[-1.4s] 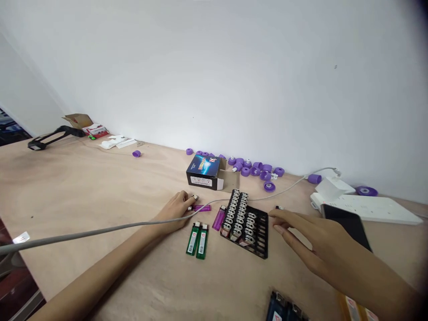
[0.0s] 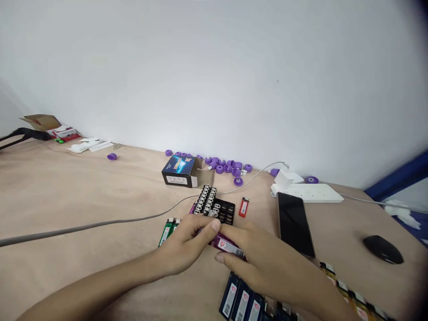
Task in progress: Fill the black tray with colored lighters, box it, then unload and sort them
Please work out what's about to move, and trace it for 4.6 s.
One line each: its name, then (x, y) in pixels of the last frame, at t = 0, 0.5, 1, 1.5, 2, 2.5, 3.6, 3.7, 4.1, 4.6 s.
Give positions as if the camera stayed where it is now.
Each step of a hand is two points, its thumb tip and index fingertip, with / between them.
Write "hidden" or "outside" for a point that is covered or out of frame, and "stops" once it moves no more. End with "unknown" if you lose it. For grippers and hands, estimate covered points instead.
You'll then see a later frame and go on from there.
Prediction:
purple lighter: hidden hidden hidden hidden hidden hidden (199, 220) (199, 221) (235, 188) (224, 197)
purple lighter: (229, 247) (234, 194) (227, 201) (221, 204) (220, 201) hidden hidden hidden hidden hidden
left hand: (220, 219)/(204, 244) (199, 191)/(207, 179) (212, 218)/(218, 207) (213, 220)/(218, 209) (214, 223)/(218, 208) (213, 222)/(217, 211) (210, 250)/(217, 239) (211, 250)/(217, 241) (210, 209)/(219, 202) (212, 220)/(220, 206)
right hand: (221, 255)/(219, 254) (233, 191)/(239, 206) (228, 200)/(224, 200) (223, 205)/(218, 201) (222, 203)/(215, 195) (222, 206)/(212, 197) (215, 224)/(198, 216) (213, 226)/(197, 220) (239, 185)/(239, 184) (225, 199)/(219, 196)

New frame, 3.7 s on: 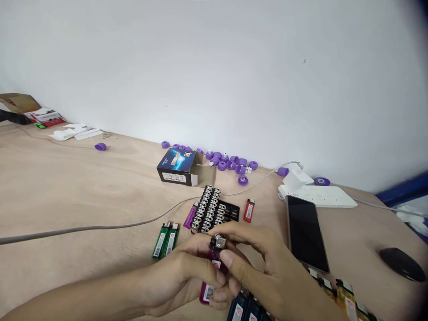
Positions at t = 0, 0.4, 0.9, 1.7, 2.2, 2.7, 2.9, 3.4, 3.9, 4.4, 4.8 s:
purple lighter: (211, 270) (247, 196) (230, 203) hidden hidden hidden hidden hidden hidden hidden hidden
purple lighter: (191, 216) hidden hidden (190, 218) (186, 212) (222, 236) (235, 260) (257, 203) (235, 203) (229, 201) (228, 200)
left hand: (223, 294)/(231, 280) (216, 223)/(227, 212) (216, 231)/(225, 213) (183, 224)/(196, 206) (185, 219)/(204, 197) (219, 250)/(238, 204) (227, 268)/(254, 227) (219, 240)/(228, 210) (218, 240)/(228, 211) stops
right hand: (223, 251)/(202, 242) (252, 191)/(251, 189) (231, 203)/(224, 199) (234, 206)/(222, 192) (268, 199)/(262, 182) (240, 220)/(229, 206) (229, 243)/(211, 225) (249, 193)/(261, 202) (236, 193)/(238, 205) (231, 198)/(229, 205) (229, 200)/(224, 200)

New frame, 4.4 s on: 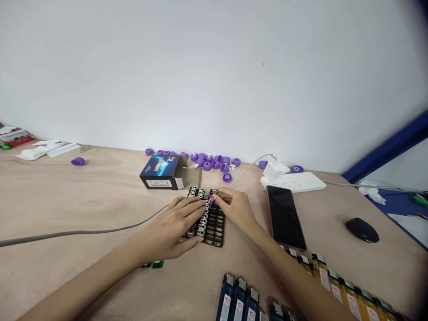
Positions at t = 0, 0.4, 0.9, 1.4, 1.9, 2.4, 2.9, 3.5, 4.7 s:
green lighter: (146, 265) (146, 265) (146, 265) (146, 265) (146, 265) (146, 265) (143, 255) (150, 301) (197, 250)
green lighter: (158, 264) (158, 264) (158, 264) (158, 264) (158, 264) (158, 264) (158, 252) (174, 290) (223, 248)
left hand: (200, 237)/(213, 208) (201, 237)/(211, 208) (201, 237)/(211, 207) (201, 237)/(211, 207) (201, 237)/(211, 205) (156, 270)/(166, 225) (156, 276)/(161, 225) outside/(166, 257) (210, 271)/(204, 262)
right hand: (214, 195)/(214, 203) (212, 197)/(208, 198) (211, 197)/(208, 199) (211, 201)/(203, 204) (217, 203)/(205, 207) (218, 203)/(208, 207) (215, 203)/(208, 208) (213, 200)/(210, 203) (216, 204)/(200, 221)

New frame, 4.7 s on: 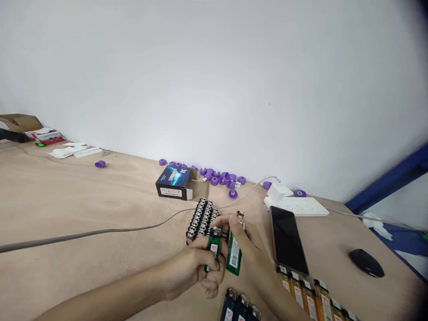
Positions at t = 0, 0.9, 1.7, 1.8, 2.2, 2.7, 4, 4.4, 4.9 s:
green lighter: (213, 250) (204, 243) (205, 208) (204, 208) (202, 208) (207, 205) (222, 206) hidden hidden
green lighter: (235, 250) (245, 230) (224, 206) (223, 207) (222, 207) hidden hidden hidden hidden
left hand: (222, 271)/(216, 264) (210, 218)/(219, 262) (215, 214)/(210, 206) (214, 213)/(210, 206) (213, 213)/(210, 207) (211, 208)/(214, 214) (220, 234)/(222, 210) (217, 232)/(220, 209) (219, 231)/(222, 207)
right hand: (230, 213)/(214, 228) (244, 205)/(242, 224) (222, 205)/(223, 213) (222, 206)/(223, 215) (221, 211)/(218, 217) (219, 209)/(214, 203) (223, 208)/(218, 206) (223, 210)/(215, 200) (231, 206)/(223, 200)

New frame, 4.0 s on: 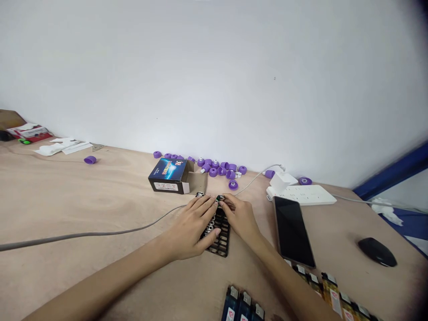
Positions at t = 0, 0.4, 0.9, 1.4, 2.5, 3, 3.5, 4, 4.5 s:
left hand: (218, 231)/(221, 205) (216, 228)/(219, 203) (216, 229)/(220, 202) outside/(260, 311) outside outside outside outside outside
right hand: (221, 201)/(216, 199) (221, 204)/(213, 193) (230, 200)/(221, 194) outside/(269, 313) outside outside outside outside outside

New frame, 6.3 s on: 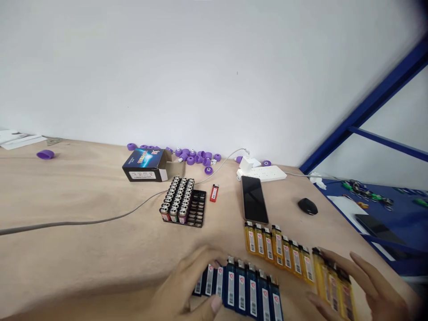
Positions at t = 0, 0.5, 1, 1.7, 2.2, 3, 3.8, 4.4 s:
yellow lighter: hidden (184, 260) (192, 230) (193, 208) (192, 209) hidden hidden hidden
yellow lighter: hidden (176, 262) (182, 230) (186, 205) (186, 207) (181, 226) (195, 206) (192, 208)
yellow lighter: hidden (170, 250) (177, 226) (182, 207) (182, 211) (171, 228) (185, 205) (184, 206)
left hand: (220, 300)/(230, 261) (201, 235)/(207, 230) (208, 222)/(205, 225) (171, 209)/(186, 199) (175, 207)/(185, 204) (198, 231)/(200, 231) (174, 206)/(188, 190) (175, 206)/(187, 193)

